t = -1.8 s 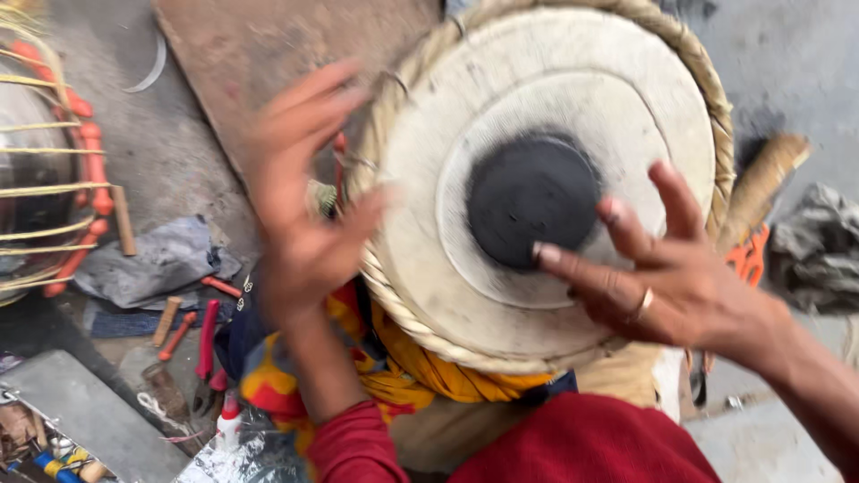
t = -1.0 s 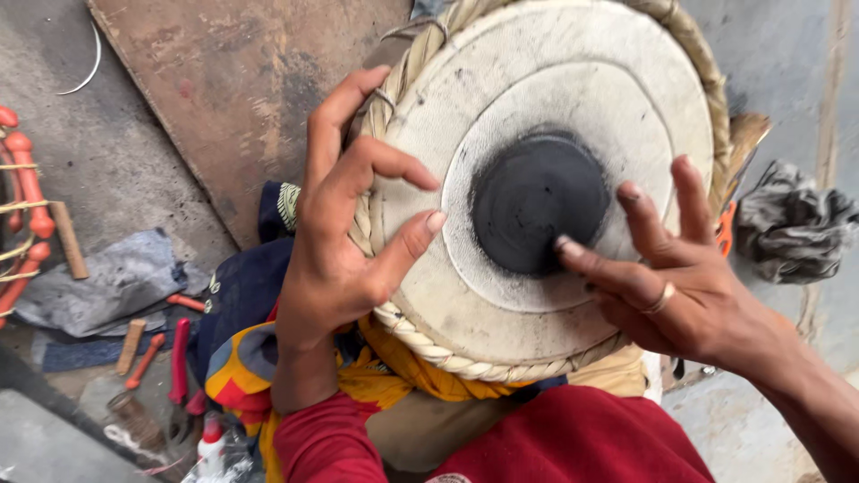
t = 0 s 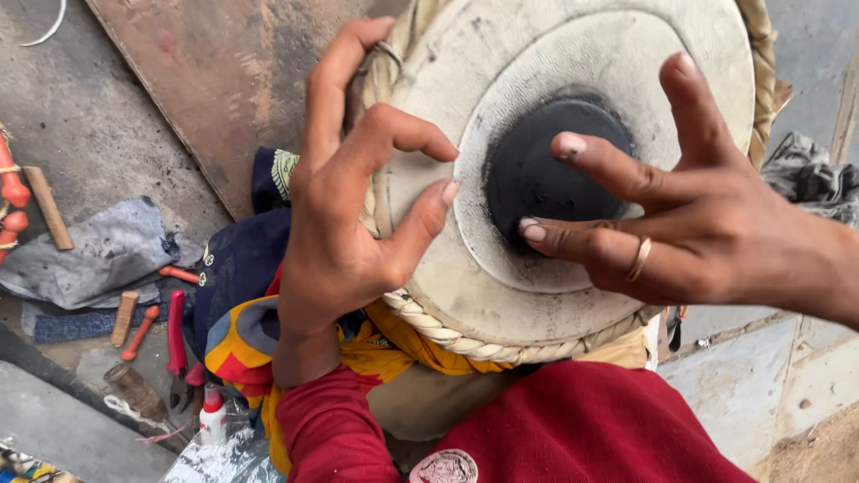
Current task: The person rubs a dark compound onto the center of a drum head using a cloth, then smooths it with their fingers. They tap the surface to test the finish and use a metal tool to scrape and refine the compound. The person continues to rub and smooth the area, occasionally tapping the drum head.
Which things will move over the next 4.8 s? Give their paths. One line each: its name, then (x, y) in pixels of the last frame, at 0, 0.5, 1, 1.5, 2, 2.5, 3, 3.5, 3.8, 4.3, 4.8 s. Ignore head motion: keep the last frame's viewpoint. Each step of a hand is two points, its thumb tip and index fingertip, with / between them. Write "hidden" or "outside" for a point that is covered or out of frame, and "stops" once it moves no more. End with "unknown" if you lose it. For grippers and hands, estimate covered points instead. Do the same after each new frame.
tabla drum with braided rim: (566, 154) (567, 153) (563, 159) (568, 156) (566, 155) (562, 158) (563, 156) (564, 155) (569, 156) (482, 189) (469, 179)
left hand: (445, 187)/(436, 150) (446, 185)/(433, 162) (440, 197)/(430, 175) (440, 197)/(423, 175) (431, 198)/(412, 186) (423, 184)/(392, 181) (428, 187)/(393, 181) (430, 184)/(395, 182) (425, 188)/(395, 182) (218, 187)/(163, 119) (330, 202)/(323, 163)
right hand: (602, 237)/(547, 230) (621, 239)/(578, 211) (612, 180)/(574, 126) (581, 206)/(554, 164) (567, 253)/(536, 230) (597, 268)/(577, 241) (570, 174)/(554, 130) (553, 255)/(519, 234) (626, 219)/(610, 198) (760, 73)/(767, 11) outside

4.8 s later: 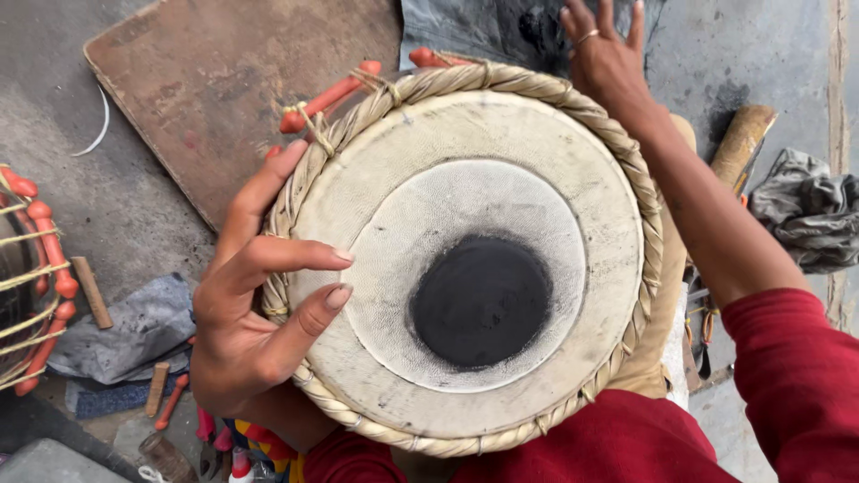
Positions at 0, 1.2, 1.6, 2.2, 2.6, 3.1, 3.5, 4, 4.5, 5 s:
tabla drum with braided rim: (466, 255) (468, 265) (466, 255) (469, 258) (471, 261) (479, 288) stops
left hand: (343, 287)/(334, 255) (346, 269)/(339, 245) (341, 263)/(330, 242) (340, 257)/(327, 222) (346, 259)/(333, 222) (388, 260)/(313, 195) (340, 246)/(306, 206) (344, 249)/(316, 235) (349, 251)/(331, 254) (348, 254)/(333, 259)
right hand: (578, 49)/(566, 9) (546, 42)/(547, 43) (745, 49)/outside (518, 327)/(505, 314) (545, 305)/(528, 303) (553, 305)/(508, 293) (589, 350)/(529, 336) (572, 342)/(532, 322) (566, 305)/(505, 281) (548, 363)/(508, 336)

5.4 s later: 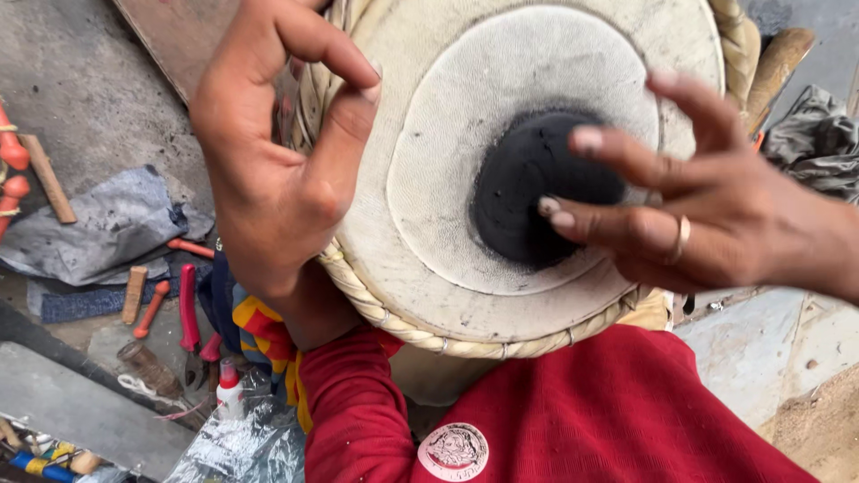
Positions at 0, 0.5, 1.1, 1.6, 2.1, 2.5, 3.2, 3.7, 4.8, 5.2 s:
tabla drum with braided rim: (523, 145) (525, 146) (525, 143) (523, 142) (532, 143) (525, 144) (532, 143) stops
left hand: (370, 80)/(354, 77) (366, 84)/(358, 87) (328, 76)/(332, 64) (333, 64)/(337, 78) (310, 89)/(335, 96) (301, 94)/(322, 110) (320, 114)/(336, 126) (313, 117)/(340, 125) (320, 108)/(344, 133) (316, 122)/(340, 135)
right hand: (598, 238)/(578, 219) (605, 255)/(583, 230) (603, 182)/(578, 161) (554, 266)/(529, 240) (611, 258)/(580, 242) (603, 178)/(573, 141) (565, 188)/(540, 143) (553, 276)/(533, 249) (550, 294)/(501, 292) (581, 202)/(565, 159)

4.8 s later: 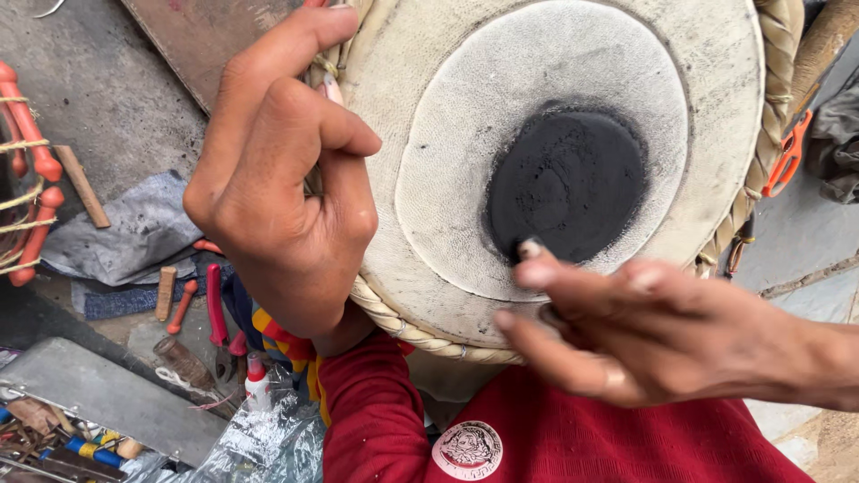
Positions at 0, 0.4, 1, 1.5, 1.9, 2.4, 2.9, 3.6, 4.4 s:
tabla drum with braided rim: (553, 145) (551, 148) (537, 157) (545, 158) (546, 156) stops
left hand: (328, 120)/(351, 145) (324, 134)/(347, 148) (371, 120)/(298, 19) (417, 142)/(400, 87) (420, 139)/(407, 104) (422, 127)/(413, 100) (427, 130)/(413, 121) (423, 134)/(409, 107) (416, 140)/(401, 118)
right hand: (566, 299)/(516, 298) (599, 205)/(581, 163) (675, 152)/(660, 119) (650, 271)/(628, 250) (602, 223)/(557, 197) (625, 247)/(596, 231) (614, 189)/(576, 169) (650, 205)/(613, 161) (611, 271)/(605, 258)

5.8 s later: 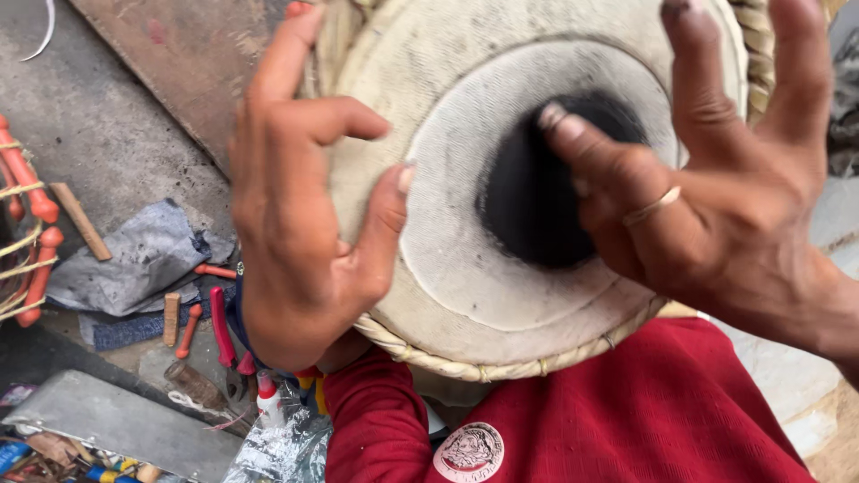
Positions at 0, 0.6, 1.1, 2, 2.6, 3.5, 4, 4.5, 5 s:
tabla drum with braided rim: (534, 161) (534, 163) (525, 163) (529, 166) (552, 131) (564, 130) (569, 129) (552, 128) (561, 130)
curved metal scraper blade: hidden hidden hidden hidden hidden (471, 196) (471, 196) (591, 188) (357, 137)
left hand: (402, 167)/(364, 118) (397, 166)/(359, 123) (397, 164)/(362, 153) (398, 149)/(370, 139) (362, 113)/(262, 4) (415, 152)/(369, 95) (416, 155)/(379, 107) (615, 241)/(555, 239) (358, 143)/(321, 112)
right hand: (631, 177)/(590, 139) (551, 216)/(516, 186) (603, 255)/(577, 243) (629, 253)/(635, 235) (674, 156)/(673, 109) (683, 150)/(646, 102) (706, 181)/(694, 144) (740, 159)/(739, 108) (631, 190)/(606, 160)

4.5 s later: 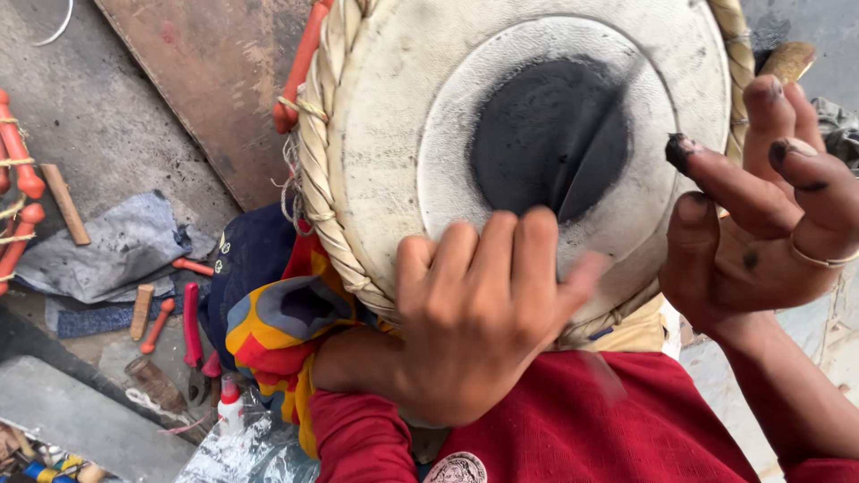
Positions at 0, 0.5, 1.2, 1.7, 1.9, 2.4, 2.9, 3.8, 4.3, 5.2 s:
curved metal scraper blade: (560, 208) (347, 139) (372, 143) (362, 148) (357, 147) (355, 149) (356, 156) (366, 160) stops
left hand: (578, 258)/(522, 249) (346, 142)/(315, 110) (383, 150)/(354, 124) (369, 162)/(348, 137) (367, 156)/(345, 134) (361, 157)/(336, 146) (367, 161)/(338, 146) (376, 168)/(347, 155) (374, 163)/(345, 152) (374, 163)/(343, 149)
right hand: (698, 195)/(697, 149) (600, 216)/(577, 185) (656, 181)/(630, 141) (627, 191)/(598, 166) (614, 228)/(590, 208) (602, 243)/(569, 217) (656, 220)/(657, 190) (677, 184)/(652, 156) unknown

